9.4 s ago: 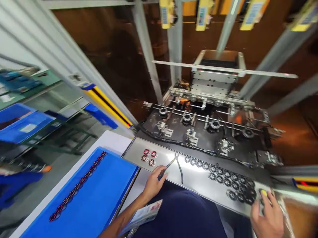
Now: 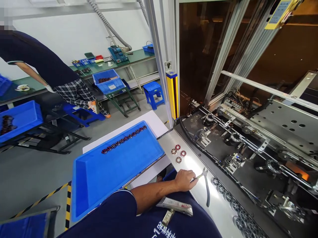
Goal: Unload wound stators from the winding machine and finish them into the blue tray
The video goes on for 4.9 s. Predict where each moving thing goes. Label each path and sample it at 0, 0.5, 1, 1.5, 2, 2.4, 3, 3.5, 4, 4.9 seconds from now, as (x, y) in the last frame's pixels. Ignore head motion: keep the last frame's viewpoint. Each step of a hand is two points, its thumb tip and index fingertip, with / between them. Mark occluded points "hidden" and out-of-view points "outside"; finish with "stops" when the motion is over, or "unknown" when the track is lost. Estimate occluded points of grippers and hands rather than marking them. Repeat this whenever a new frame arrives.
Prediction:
left hand: (197, 180)/(193, 178) (198, 179)/(193, 180) (176, 157)/(176, 160) (167, 141)/(167, 143) (205, 125)/(208, 119) (206, 124)/(210, 118) (205, 124)/(211, 119) (227, 139)/(229, 135) (228, 149)/(236, 139) (235, 150)/(238, 142)

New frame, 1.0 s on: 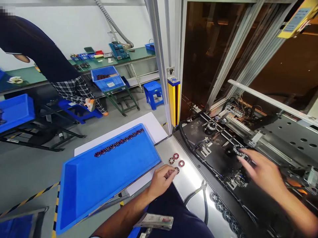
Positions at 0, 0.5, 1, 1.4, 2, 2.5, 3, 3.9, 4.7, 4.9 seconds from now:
left hand: (175, 171)/(174, 174) (165, 152)/(165, 155) (207, 135)/(211, 128) (208, 134)/(213, 128) (207, 133)/(213, 129) (231, 154)/(233, 149) (231, 163)/(240, 153) (238, 166)/(242, 157) (273, 205)/(282, 192) (274, 205)/(283, 191)

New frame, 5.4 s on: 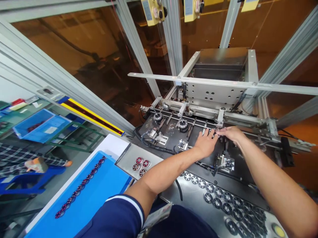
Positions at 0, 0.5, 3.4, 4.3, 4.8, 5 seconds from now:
copper-wound stator: (136, 167) (136, 167) (136, 167) (136, 167) (120, 175) (106, 199)
left hand: (211, 143)/(217, 136) (232, 149)/(231, 143) (209, 186)/(221, 177) (136, 172)/(131, 161) (122, 178)/(112, 167) (107, 209)/(101, 189)
right hand: (215, 129)/(217, 132) (259, 145)/(262, 147) unknown

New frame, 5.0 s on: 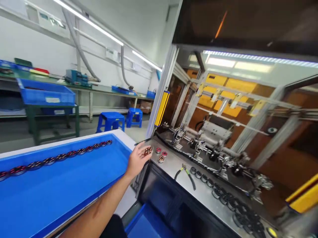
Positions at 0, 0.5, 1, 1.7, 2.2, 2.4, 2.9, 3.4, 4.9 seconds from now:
copper-wound stator: (148, 151) (184, 221) (181, 227) (184, 224) (185, 231) (184, 232) (186, 237) (180, 233) outside
left hand: (152, 155)/(145, 145) outside/(181, 195) outside/(178, 200) outside/(183, 199) outside/(187, 204) outside/(186, 202) outside/(188, 207) outside/(189, 222) outside/(189, 229)

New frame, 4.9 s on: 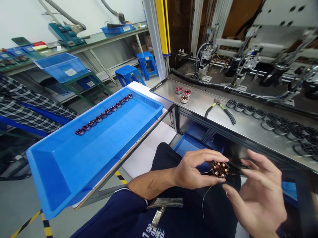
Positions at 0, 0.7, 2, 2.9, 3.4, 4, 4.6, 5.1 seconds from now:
copper-wound stator: (220, 169) (217, 164) (219, 165) (227, 171) (230, 171) (234, 168) (234, 169) (238, 177)
left hand: (227, 188)/(229, 163) (225, 184)/(225, 156) (226, 181)/(229, 159) (232, 190)/(235, 167) (244, 200)/(231, 161) (233, 169)/(237, 157) (226, 209)/(217, 169) (232, 175)/(239, 180)
right hand: (225, 178)/(239, 172) (227, 172)/(230, 162) (226, 179)/(227, 184) (238, 183)/(234, 189) (242, 179)/(239, 183) (244, 172)/(243, 176) (251, 172)/(246, 179) (251, 186)/(247, 192)

